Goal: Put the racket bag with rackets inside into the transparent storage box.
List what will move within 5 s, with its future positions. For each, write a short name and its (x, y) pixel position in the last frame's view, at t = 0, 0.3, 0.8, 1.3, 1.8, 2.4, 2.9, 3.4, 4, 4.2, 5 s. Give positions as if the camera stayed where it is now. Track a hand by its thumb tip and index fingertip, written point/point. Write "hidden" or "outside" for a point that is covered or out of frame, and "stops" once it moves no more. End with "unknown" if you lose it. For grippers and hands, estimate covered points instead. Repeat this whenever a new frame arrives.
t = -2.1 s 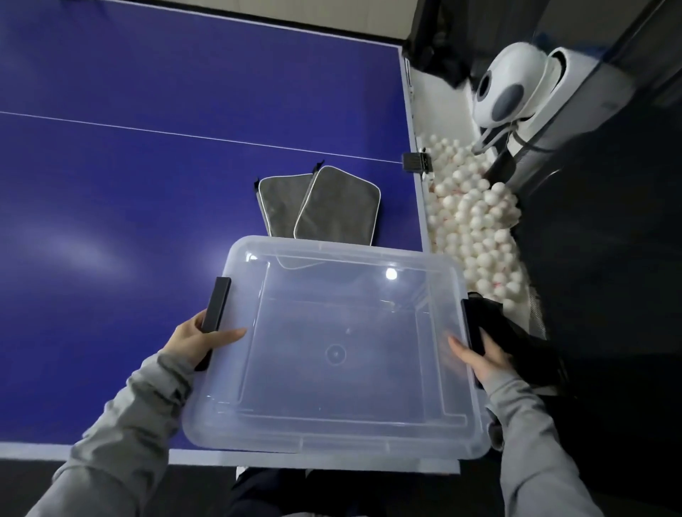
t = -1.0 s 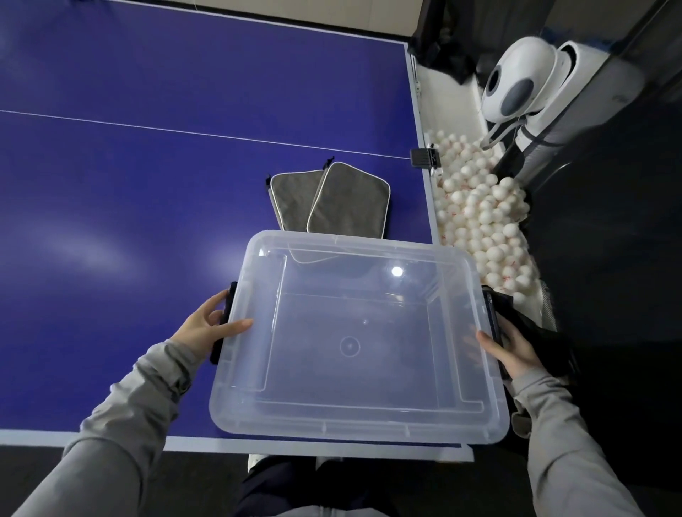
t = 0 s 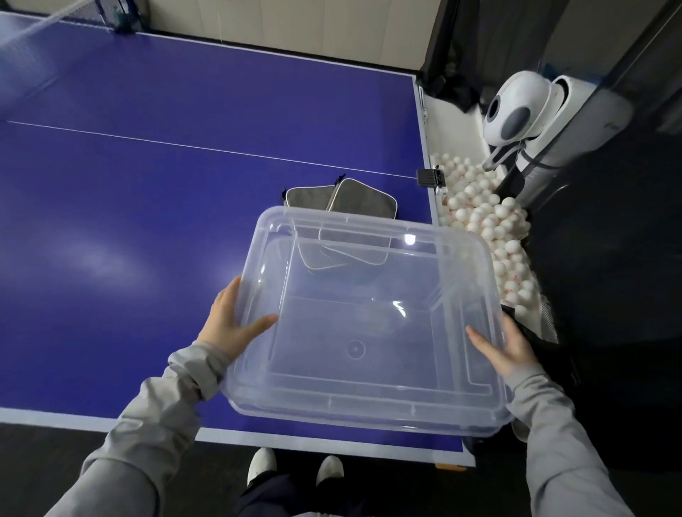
transparent plastic box lid: (370, 314) (357, 262) (263, 192) (189, 161) (196, 198) (203, 201) (190, 195) stops
left hand: (274, 315)/(250, 274) (259, 270)/(234, 235) (158, 185)/(136, 173) (98, 146)/(89, 137) (132, 194)/(110, 176) (144, 200)/(122, 182) (119, 220)/(103, 201) (58, 262)/(47, 238) outside outside outside
right hand: (466, 328)/(482, 303) (451, 279)/(471, 261) (330, 200)/(353, 208) (236, 163)/(262, 176) (239, 203)/(265, 206) (244, 209)/(267, 210) (228, 227)/(254, 215) (172, 261)/(199, 239) outside/(32, 286) outside outside

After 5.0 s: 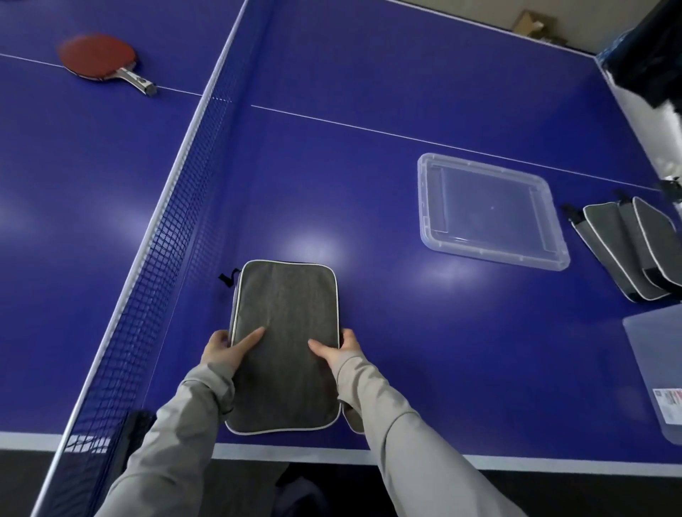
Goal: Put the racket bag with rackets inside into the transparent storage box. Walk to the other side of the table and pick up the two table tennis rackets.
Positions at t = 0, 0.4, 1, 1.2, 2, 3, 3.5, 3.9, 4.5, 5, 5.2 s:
gray racket bag with white piping: (285, 345) (336, 333) (554, 344) (666, 398) outside outside outside outside outside stops
left hand: (263, 331)/(241, 336) (310, 315)/(295, 307) (528, 354)/(489, 333) (593, 400)/(570, 372) outside outside outside/(656, 369) outside/(658, 363) outside outside/(669, 375) (659, 473)/(617, 458)
right hand: (309, 342)/(327, 334) (360, 324)/(376, 313) (584, 405)/(581, 399) outside outside outside outside outside outside outside outside/(668, 414)

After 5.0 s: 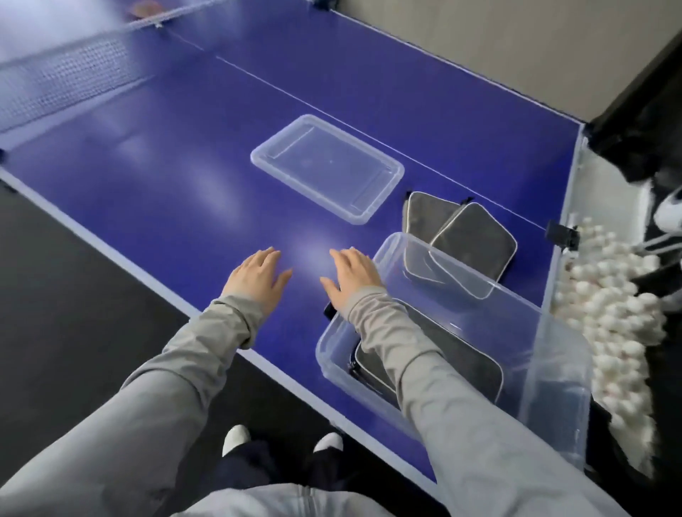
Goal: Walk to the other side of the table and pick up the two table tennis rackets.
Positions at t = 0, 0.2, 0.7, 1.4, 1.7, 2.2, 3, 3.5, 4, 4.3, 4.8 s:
left hand: (288, 271)/(276, 250) (214, 314)/(201, 296) (38, 432)/(25, 423) outside outside outside outside outside outside outside outside
right hand: (322, 275)/(333, 245) (243, 305)/(250, 273) (105, 400)/(112, 371) outside/(2, 341) outside outside outside outside outside outside outside

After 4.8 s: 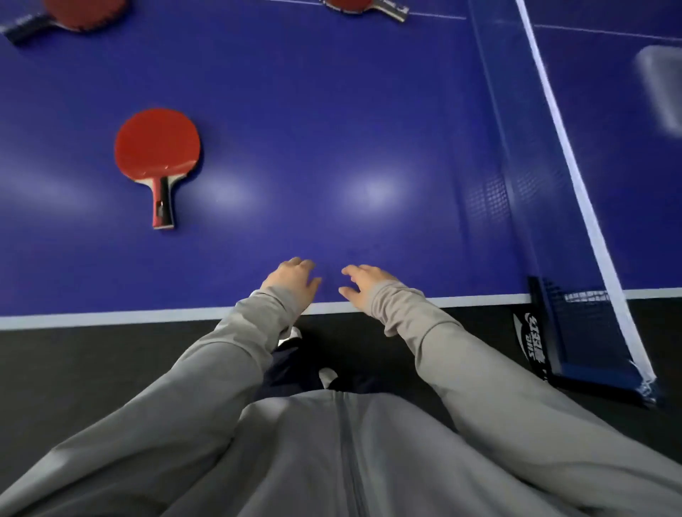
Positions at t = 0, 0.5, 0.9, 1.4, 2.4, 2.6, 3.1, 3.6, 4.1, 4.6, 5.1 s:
dark red racket with gray handle: (352, 4) (352, 4) (352, 4) (352, 4) (345, 9) (350, 28) (359, 90) (341, 134) (356, 147) (300, 163) (296, 168)
bright red racket with red-black handle: (158, 146) (158, 146) (158, 146) (158, 146) (158, 146) (158, 146) (158, 146) (165, 146) (283, 182) (275, 186) (275, 187)
left hand: (318, 274)/(310, 260) (333, 181)/(311, 153) (341, 134)/(313, 111) (338, 133)/(310, 118) (337, 136)/(310, 120) (337, 135)/(310, 117) (202, 198)/(166, 185) (186, 196)/(176, 201) (291, 240)/(281, 238) (290, 216)/(303, 230) (302, 210)/(306, 231)
right hand: (340, 286)/(344, 268) (377, 194)/(388, 174) (384, 127)/(394, 107) (388, 39)/(403, 17) (374, 52)/(387, 53) (377, 82)/(389, 85) (378, 155)/(392, 158) (354, 200)/(370, 205) (365, 221)/(383, 226) (313, 230)/(331, 228) (298, 246)/(322, 238)

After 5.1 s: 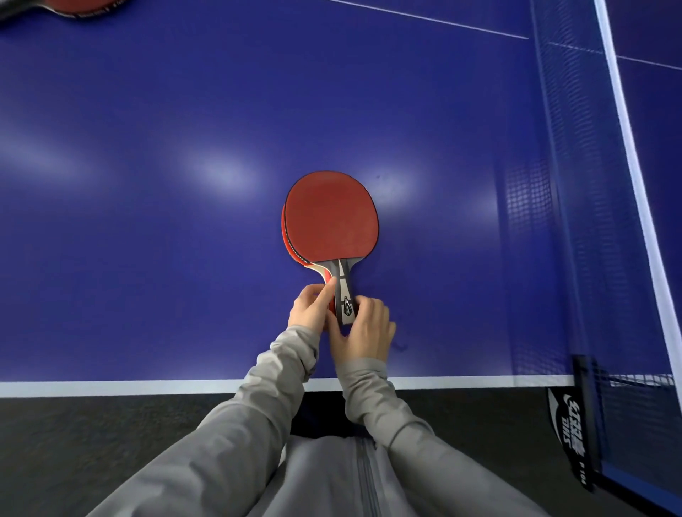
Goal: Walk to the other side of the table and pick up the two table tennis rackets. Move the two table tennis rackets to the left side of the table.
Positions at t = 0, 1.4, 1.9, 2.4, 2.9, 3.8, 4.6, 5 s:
dark red racket with gray handle: (331, 219) (399, 257) (448, 374) outside outside outside outside (647, 274)
bright red racket with red-black handle: (304, 237) (360, 268) (404, 352) outside outside outside (652, 307) (646, 282)
left hand: (337, 276)/(335, 292) (357, 339)/(358, 331) (362, 418)/(369, 408) outside outside outside (667, 362)/(664, 357) (635, 343)/(635, 340)
right hand: (327, 313)/(354, 304) (450, 372)/(469, 345) (411, 510)/(439, 494) outside outside outside outside outside

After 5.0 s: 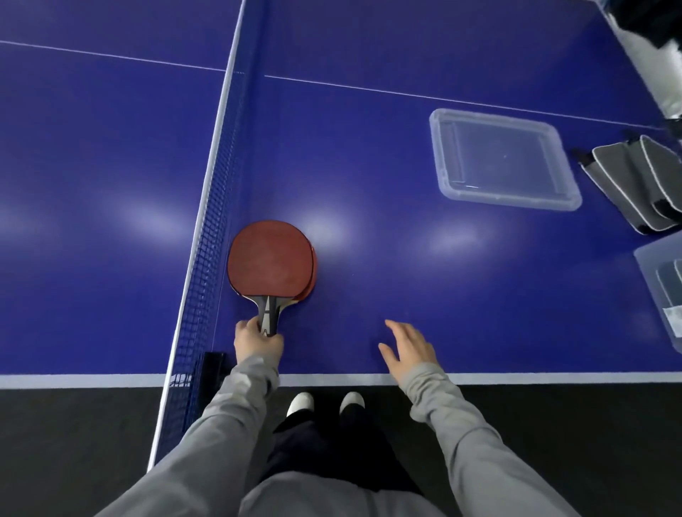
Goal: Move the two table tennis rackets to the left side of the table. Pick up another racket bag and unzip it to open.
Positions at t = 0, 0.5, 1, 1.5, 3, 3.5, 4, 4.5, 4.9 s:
bright red racket with red-black handle: (288, 272) (272, 271) (265, 271) (264, 272) hidden hidden hidden hidden hidden
left hand: (273, 337)/(273, 333) (277, 340)/(259, 311) (281, 334)/(257, 318) (288, 326)/(252, 303) outside outside outside outside outside/(654, 166)
right hand: (381, 340)/(388, 316) (375, 343)/(380, 315) (377, 346)/(382, 319) (379, 343)/(387, 317) outside outside outside outside outside

